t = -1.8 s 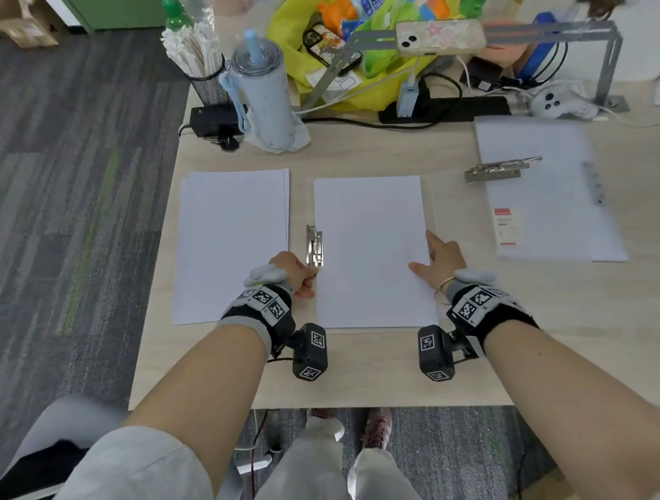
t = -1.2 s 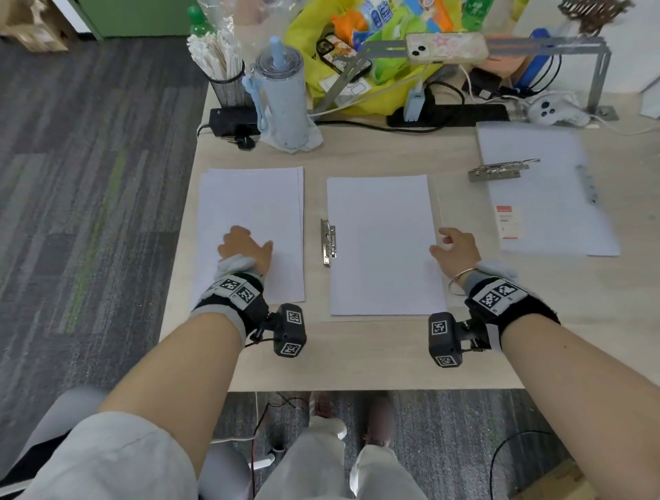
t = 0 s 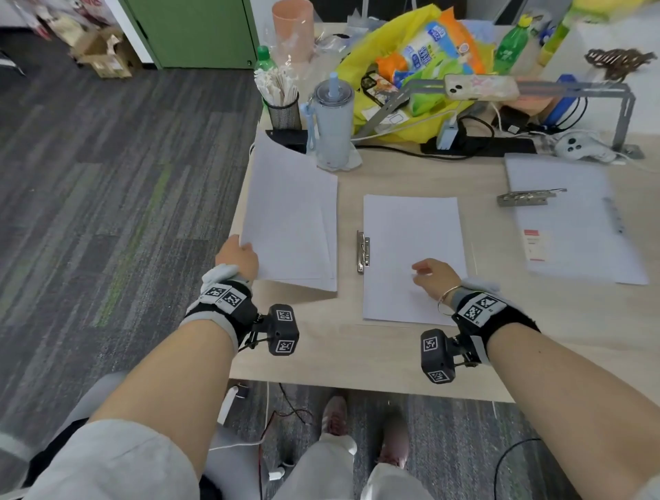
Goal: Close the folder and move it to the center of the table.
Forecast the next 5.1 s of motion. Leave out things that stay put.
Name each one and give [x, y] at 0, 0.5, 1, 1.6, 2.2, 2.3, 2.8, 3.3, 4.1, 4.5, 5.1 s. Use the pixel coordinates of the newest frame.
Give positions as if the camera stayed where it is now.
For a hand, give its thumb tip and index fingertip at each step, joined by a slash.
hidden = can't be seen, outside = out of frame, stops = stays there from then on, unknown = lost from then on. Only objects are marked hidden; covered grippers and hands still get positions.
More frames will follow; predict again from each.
stack of loose white paper: [292, 219] [381, 209] [442, 233] [414, 239] [450, 247] [458, 243] [484, 219] [502, 244] [507, 234] [493, 242] [440, 275]
translucent folder with metal clips: [454, 260] [454, 260] [472, 269] [360, 268] [339, 261] stops
left hand: [242, 245]/[244, 251] [321, 239]/[319, 241] [379, 253]/[371, 252] [351, 263]/[350, 263] [387, 265]/[377, 259] [400, 267]/[389, 258] [415, 233]/[405, 218] [426, 214]/[425, 206] [438, 222]/[439, 211] [428, 223]/[426, 213] [390, 253]/[397, 229]
right hand: [417, 278]/[414, 269] [545, 304]/[545, 292] [604, 328]/[628, 305] [518, 319]/[523, 295] [485, 259]/[481, 265] [490, 257]/[494, 254] [528, 247]/[530, 224] [533, 248]/[536, 234] [528, 253]/[525, 243] [529, 236]/[552, 206] [473, 255]/[478, 230]

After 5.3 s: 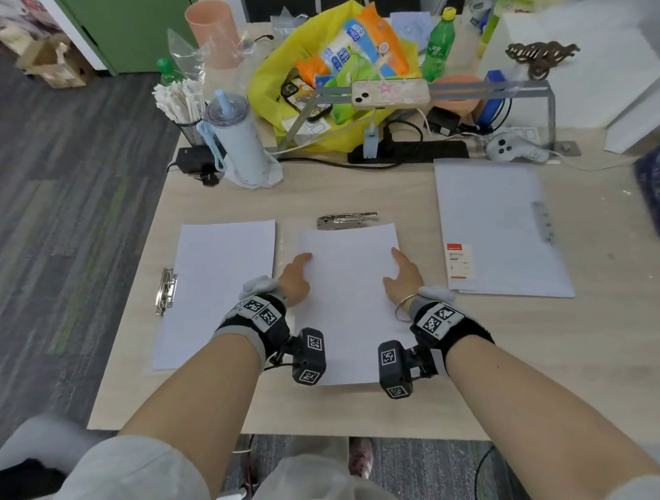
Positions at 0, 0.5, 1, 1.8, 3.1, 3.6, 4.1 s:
stack of loose white paper: [349, 302] [342, 288] [344, 286] [341, 291] stops
left hand: [297, 281]/[307, 254] [294, 269]/[304, 244] [296, 272]/[303, 245] [299, 274]/[303, 245] [242, 284]/[248, 274] [174, 335]/[150, 324] [184, 326]/[159, 331]
right hand: [387, 275]/[395, 248] [383, 260]/[388, 244] [362, 225]/[378, 203] [316, 257]/[319, 211] [322, 301]/[330, 262] [272, 345]/[270, 307] [253, 370]/[263, 325]

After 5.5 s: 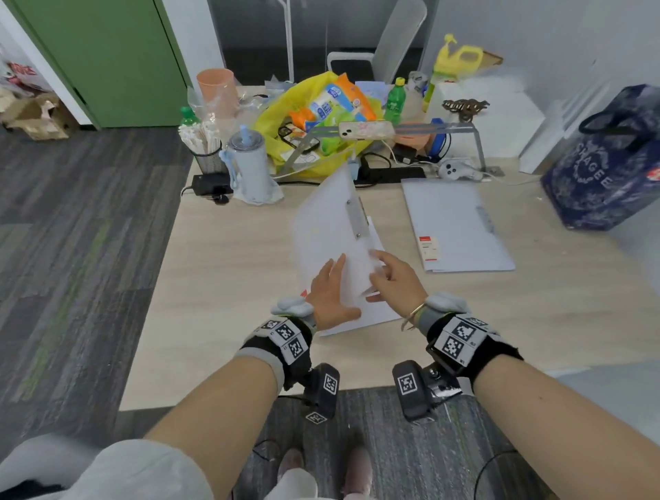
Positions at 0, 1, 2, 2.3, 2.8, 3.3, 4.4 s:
translucent folder with metal clips: [335, 253] [349, 272] [356, 248] [395, 228] [446, 227] [444, 228] [351, 232]
translucent folder with red label: [456, 226] [456, 226] [456, 226] [456, 226] [456, 226] [453, 228] [352, 234]
left hand: [360, 312]/[342, 256] [317, 319]/[322, 282] [320, 254]/[309, 269] [363, 239]/[360, 246] [428, 222]/[412, 228] [428, 231]/[408, 227] [308, 250]/[298, 248]
right hand: [373, 275]/[368, 251] [403, 301]/[407, 301] [401, 265]/[418, 262] [444, 244]/[459, 241] [496, 240]/[509, 241] [495, 241]/[506, 248] [386, 248]/[402, 250]

